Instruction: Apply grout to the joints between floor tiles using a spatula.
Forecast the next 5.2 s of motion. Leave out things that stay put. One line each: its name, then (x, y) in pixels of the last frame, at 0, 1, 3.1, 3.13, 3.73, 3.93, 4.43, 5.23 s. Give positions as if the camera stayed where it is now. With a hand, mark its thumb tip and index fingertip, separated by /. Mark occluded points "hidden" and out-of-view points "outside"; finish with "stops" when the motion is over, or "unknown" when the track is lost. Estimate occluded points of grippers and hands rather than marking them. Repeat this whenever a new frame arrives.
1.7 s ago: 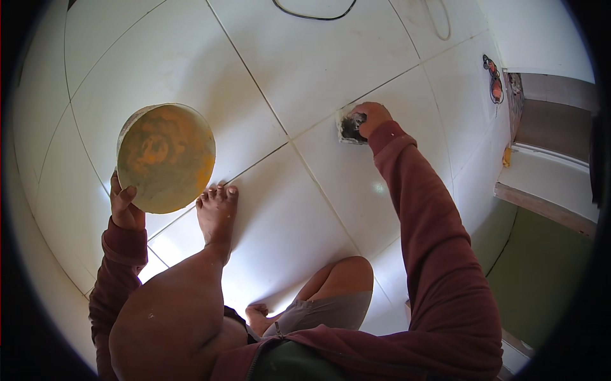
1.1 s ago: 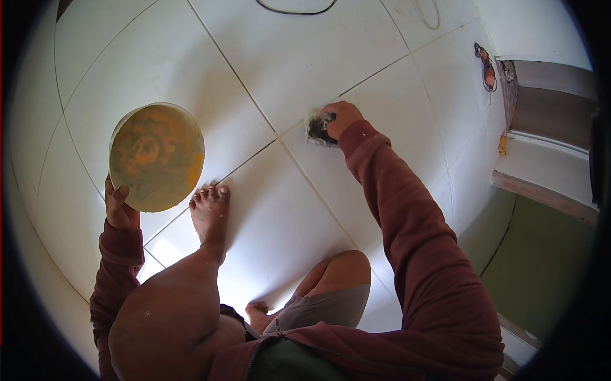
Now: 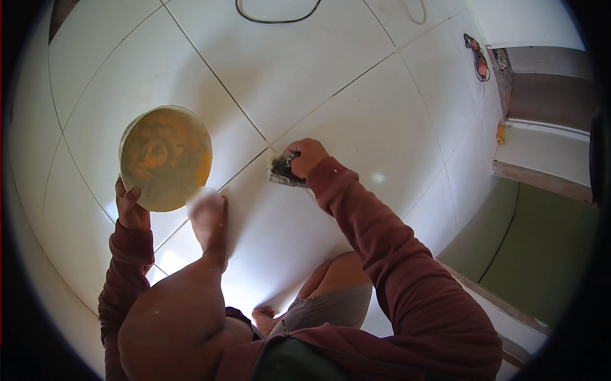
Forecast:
yellow plastic grout tub: (166, 158) (182, 163) (160, 145) (160, 145) (254, 35) (273, 33) (288, 24) (268, 31)
black grout spatula (float): (285, 169) (275, 208) (361, 110) (364, 102) (400, 219) (463, 287) (467, 302) (347, 112)
left hand: (133, 194)/(135, 166) (160, 202)/(142, 164) (130, 167)/(125, 149) (130, 167)/(125, 148) (243, 40)/(228, 15) (278, 41)/(266, 10) (291, 7)/outside (259, 34)/outside
right hand: (294, 163)/(283, 155) (290, 204)/(260, 173) (375, 101)/(361, 92) (376, 101)/(362, 91) (409, 235)/(406, 202) (468, 302)/(480, 267) (464, 315)/(476, 290) (359, 117)/(348, 105)

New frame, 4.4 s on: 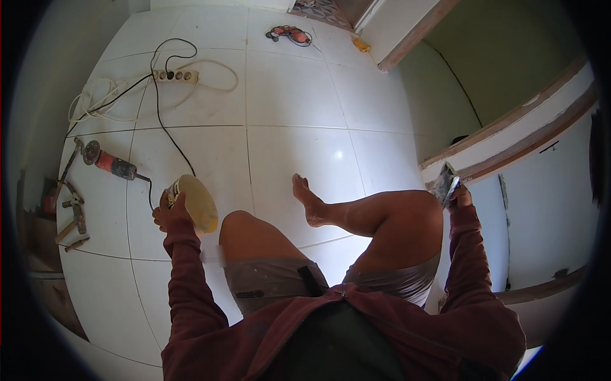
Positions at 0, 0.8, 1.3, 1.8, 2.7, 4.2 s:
yellow plastic grout tub: (193, 203) (191, 217) (192, 216) (193, 219) (192, 213) (193, 218)
black grout spatula (float): (446, 186) (265, 192) (259, 185) (272, 192) (252, 186) (269, 179)
left hand: (183, 196)/(166, 193) (191, 223)/(164, 217) (194, 223)/(170, 215) (192, 226)/(168, 216) (194, 218)/(169, 209) (191, 225)/(167, 217)
right hand: (453, 195)/(444, 172) (273, 187)/(262, 188) (272, 179)/(264, 183) (271, 187)/(264, 190) (261, 177)/(252, 177) (267, 170)/(261, 173)

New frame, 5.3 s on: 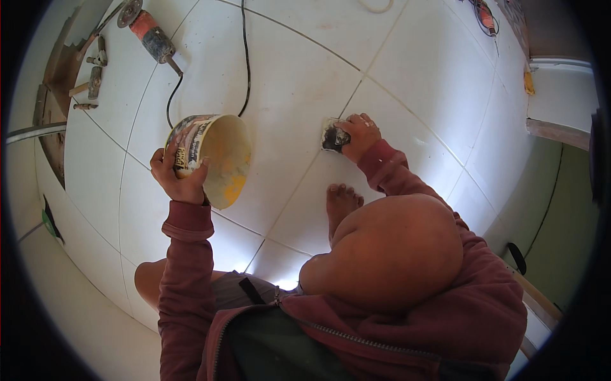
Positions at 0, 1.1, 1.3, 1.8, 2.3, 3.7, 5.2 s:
yellow plastic grout tub: (211, 157) (241, 144) (240, 141) (233, 147) (236, 150) (239, 148) (241, 145)
black grout spatula (float): (334, 136) (271, 178) (272, 187) (357, 138) (352, 153) (363, 115) (310, 159)
left hand: (205, 165)/(178, 140) (239, 160)/(210, 134) (233, 159)/(205, 133) (218, 153)/(193, 128) (217, 153)/(198, 129) (224, 155)/(202, 132) (224, 148)/(200, 124)
right hand: (347, 141)/(338, 128) (260, 163)/(258, 157) (269, 167)/(257, 170) (370, 139)/(358, 125) (360, 148)/(348, 143) (375, 112)/(365, 103) (323, 157)/(316, 149)

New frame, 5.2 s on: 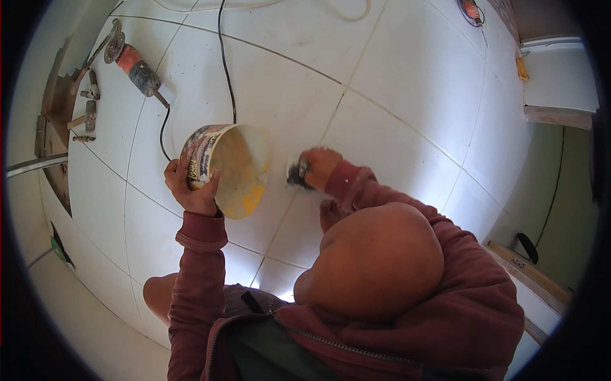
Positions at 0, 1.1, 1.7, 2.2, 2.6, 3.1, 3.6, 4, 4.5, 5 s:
black grout spatula (float): (300, 173) (325, 151) (355, 90) (345, 112) (346, 97) (361, 128) (329, 154) (326, 125) (317, 154) (297, 143)
right hand: (312, 171)/(305, 163) (333, 137)/(329, 133) (364, 89)/(361, 83) (355, 111)/(351, 100) (358, 101)/(353, 91) (368, 115)/(358, 111) (334, 155)/(328, 149) (330, 119)/(330, 110) (328, 158)/(323, 146) (300, 138)/(305, 130)

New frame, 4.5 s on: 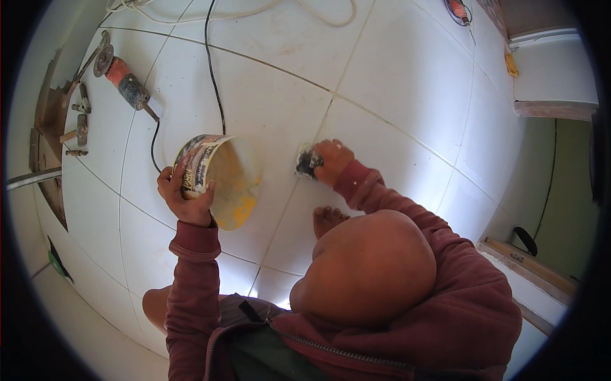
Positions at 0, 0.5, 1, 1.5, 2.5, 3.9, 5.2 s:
yellow plastic grout tub: (219, 178) (220, 179) (221, 180) (219, 181) (222, 181) (224, 176) (224, 167)
black grout spatula (float): (308, 163) (288, 152) (298, 168) (320, 158) (348, 126) (345, 116) (271, 178)
left hand: (212, 188)/(184, 160) (213, 188)/(185, 161) (212, 189)/(186, 162) (213, 189)/(186, 164) (214, 188)/(186, 163) (219, 185)/(191, 159) (220, 159)/(192, 145)
right hand: (320, 166)/(314, 154) (291, 147)/(296, 139) (300, 161)/(300, 153) (327, 157)/(321, 146) (356, 117)/(350, 110) (352, 112)/(349, 103) (273, 169)/(259, 158)

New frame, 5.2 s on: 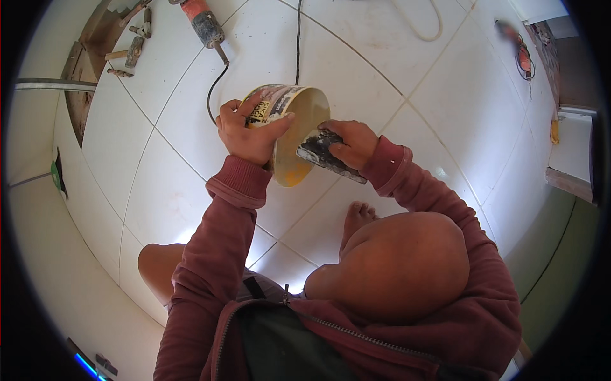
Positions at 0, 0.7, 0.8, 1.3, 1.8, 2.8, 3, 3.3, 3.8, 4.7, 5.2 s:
yellow plastic grout tub: (288, 129) (291, 123) (289, 125) (282, 130) (281, 132) (280, 139) (280, 139) (278, 137) (282, 140) stops
black grout spatula (float): (328, 155) (325, 177) (327, 185) (294, 172) (327, 173) (378, 107) (374, 118) (384, 123) (371, 98) (410, 128) (359, 82)
left hand: (287, 119)/(261, 97) (294, 111)/(264, 93) (285, 112)/(260, 95) (266, 128)/(248, 105) (270, 129)/(249, 106) (266, 137)/(246, 110) (269, 141)/(249, 110) (264, 139)/(245, 109) (276, 149)/(255, 119) stops
right hand: (335, 147)/(322, 133) (329, 164)/(316, 153) (325, 164)/(313, 163) (286, 151)/(285, 155) (330, 155)/(320, 159) (383, 104)/(385, 98) (380, 112)/(380, 101) (388, 122)/(390, 108) (372, 107)/(375, 94) (416, 120)/(404, 114) (366, 83)/(366, 74)

